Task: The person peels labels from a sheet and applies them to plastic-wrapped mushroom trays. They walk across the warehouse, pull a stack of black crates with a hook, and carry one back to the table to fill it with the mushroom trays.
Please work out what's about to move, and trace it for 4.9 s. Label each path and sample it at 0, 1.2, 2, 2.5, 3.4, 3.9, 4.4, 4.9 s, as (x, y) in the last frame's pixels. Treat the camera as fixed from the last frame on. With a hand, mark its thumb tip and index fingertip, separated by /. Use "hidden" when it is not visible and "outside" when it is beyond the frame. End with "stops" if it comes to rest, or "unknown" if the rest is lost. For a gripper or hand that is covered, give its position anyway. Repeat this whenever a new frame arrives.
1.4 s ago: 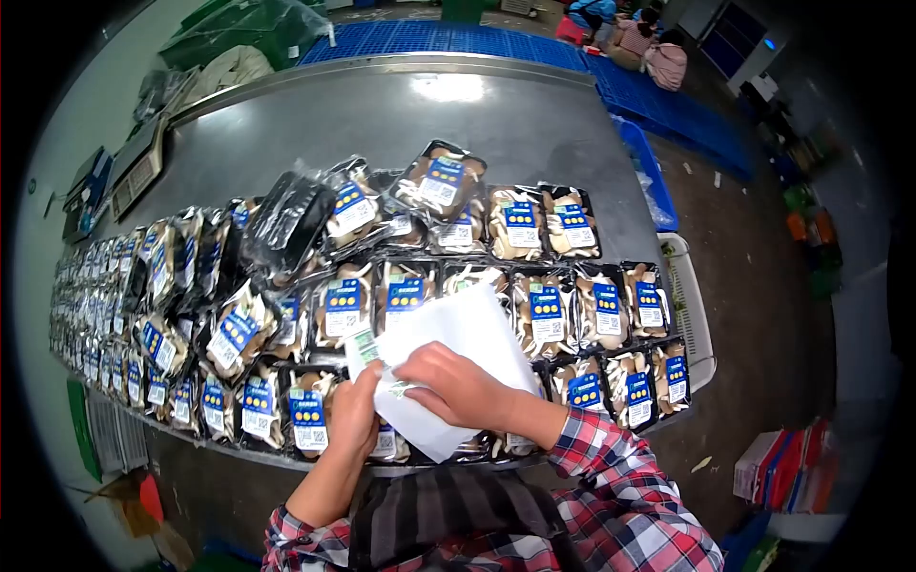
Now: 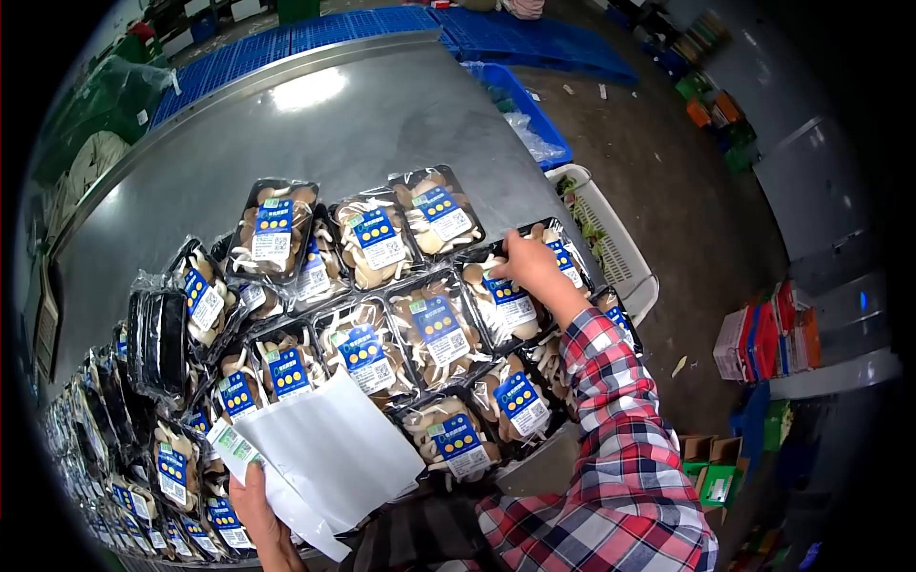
white label backing sheet: (322, 458) (376, 520) (377, 503) (454, 522) (489, 478) (474, 519) (470, 478) (489, 473)
small green and white label: hidden (314, 491) (502, 388) hidden hidden hidden hidden hidden
small green and white label: hidden hidden hidden (412, 477) (567, 359) stops
small green and white label: hidden hidden hidden hidden (435, 450) (456, 471) (565, 366) (608, 314)
left hand: (252, 463)/(249, 446) (306, 496)/(331, 496) (280, 486)/(293, 472) (391, 475)/(407, 479) (415, 446)/(430, 447) (427, 457)/(445, 465) (394, 437)/(413, 451) (398, 470)/(414, 461)
right hand: (499, 269)/(511, 245) (346, 509)/(327, 495) (503, 387)/(512, 380) (422, 496)/(421, 481) (569, 362)/(575, 352) (465, 480)/(470, 462) (528, 449)/(534, 448) (613, 314)/(614, 311)

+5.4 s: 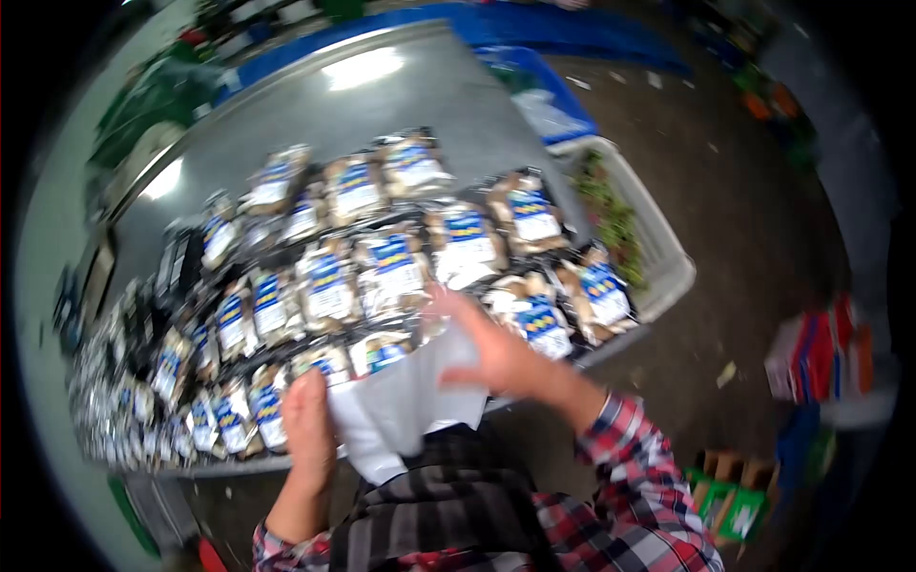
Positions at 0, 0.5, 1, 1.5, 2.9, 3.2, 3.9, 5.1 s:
white label backing sheet: (401, 403) (323, 466) hidden hidden hidden hidden hidden hidden
left hand: (314, 373)/(336, 389) (360, 497)/(320, 487) outside (520, 517)/(510, 502) outside outside outside unknown
right hand: (438, 379)/(429, 301) (334, 443)/(319, 439) (385, 562)/(365, 562) (519, 497)/(502, 505) outside outside outside unknown

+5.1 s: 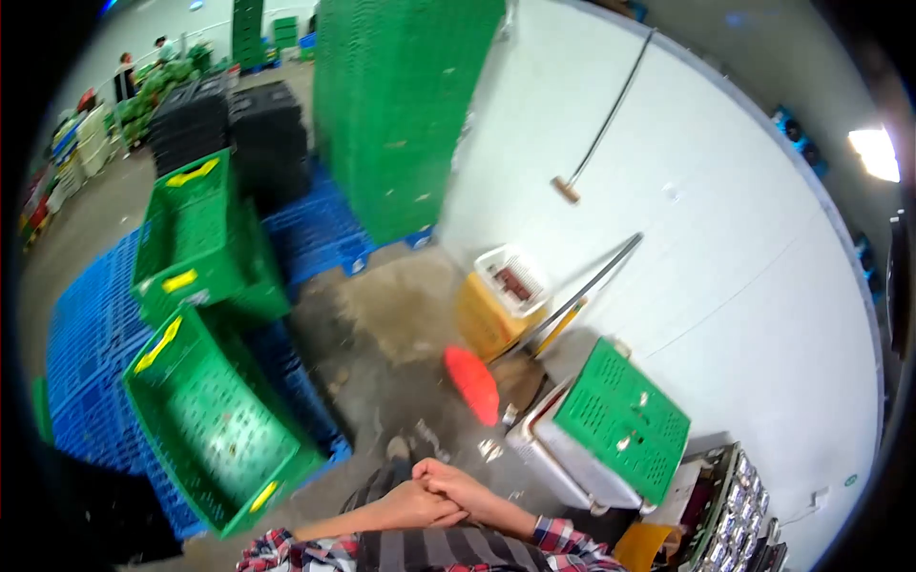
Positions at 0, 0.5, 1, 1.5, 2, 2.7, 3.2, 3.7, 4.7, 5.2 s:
long metal hook with wooden handle: (608, 117) (608, 117) (557, 136) (482, 168) (235, 513) hidden hidden hidden hidden hidden
left hand: (458, 515)/(450, 511) (434, 302)/(430, 307) unknown
right hand: (424, 481)/(416, 473) (545, 239)/(542, 247) unknown

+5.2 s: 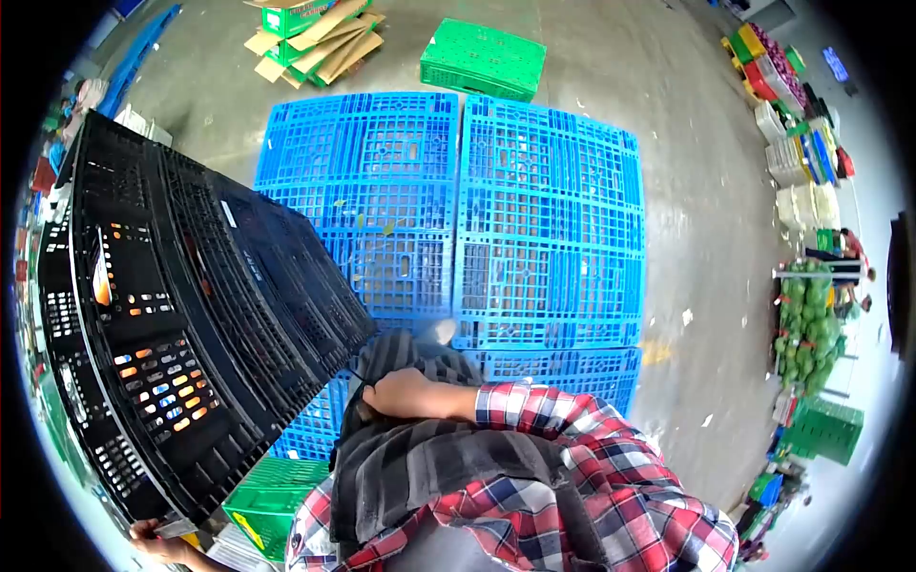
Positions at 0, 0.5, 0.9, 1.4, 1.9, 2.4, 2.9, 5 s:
long metal hook with wooden handle: (358, 379) (513, 240) (587, 141) (620, 76) (659, 95) (680, 96) hidden hidden
stack of black crates with carrots: (186, 315) (265, 307) (352, 259) (418, 174) (437, 100) (499, 78) hidden hidden
left hand: (132, 530)/(143, 523) (216, 561)/(208, 562) (352, 317)/(276, 344) outside (712, 18)/(719, 33) (738, 26)/(750, 40) unknown
right hand: (378, 397)/(385, 395) (542, 254)/(548, 260) (616, 156)/(614, 162) (648, 78)/(646, 82) (673, 80)/(669, 79) (693, 85)/(689, 85) unknown

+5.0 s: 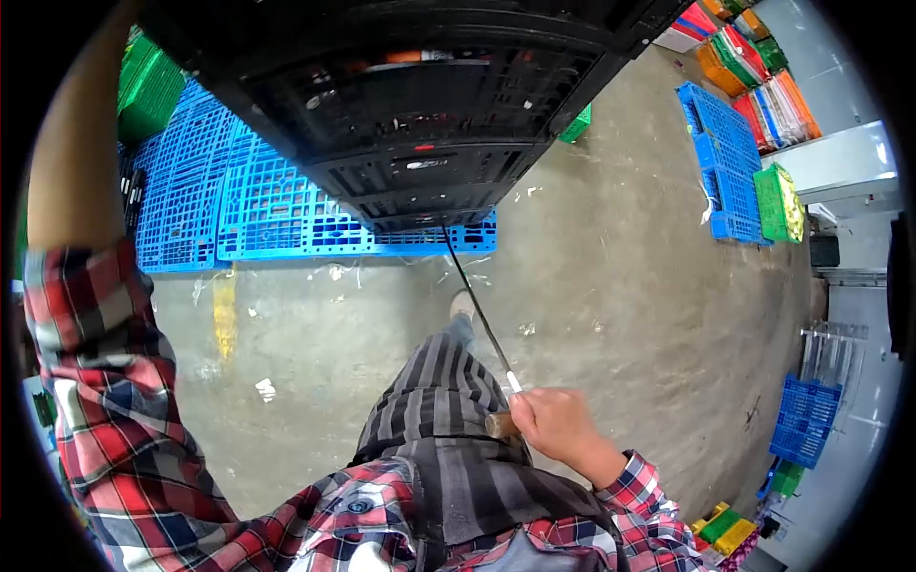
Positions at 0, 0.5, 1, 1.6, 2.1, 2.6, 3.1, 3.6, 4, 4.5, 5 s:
long metal hook with wooden handle: hidden hidden (493, 368) (359, 396) (198, 324) (188, 53) outside outside outside outside outside
stack of black crates with carrots: hidden hidden (422, 110) outside (533, 67) stops

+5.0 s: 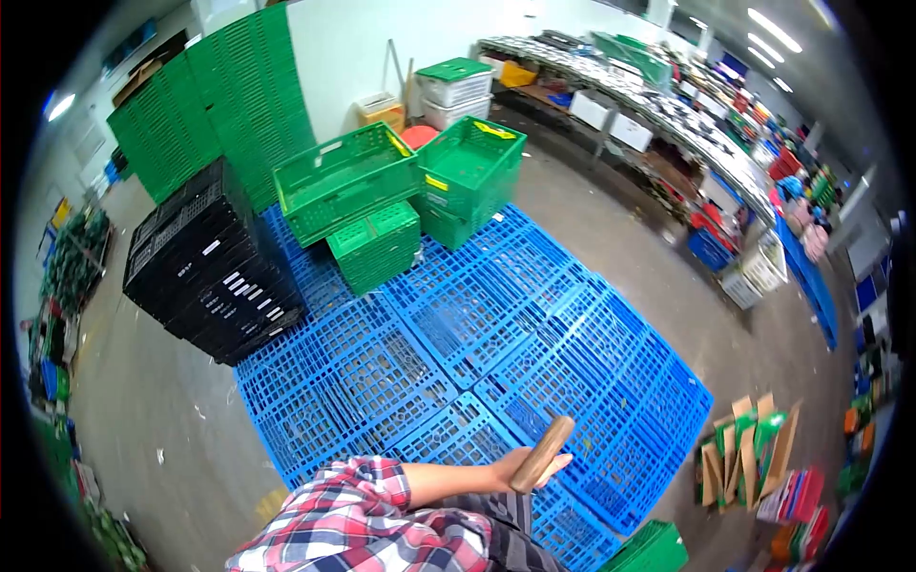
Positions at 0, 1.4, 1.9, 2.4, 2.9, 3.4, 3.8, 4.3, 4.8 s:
long metal hook with wooden handle: (541, 455) (557, 114) (580, 77) (557, 59) (496, 37) (427, 16) (371, 17) (353, 27) hidden
left hand: (566, 458)/(555, 464) (524, 108)/(533, 113) (544, 91)/(552, 93) (537, 83)/(543, 83) (501, 70)/(506, 70) (443, 71)/(446, 70) (411, 80)/(413, 79) (377, 86)/(378, 83) unknown

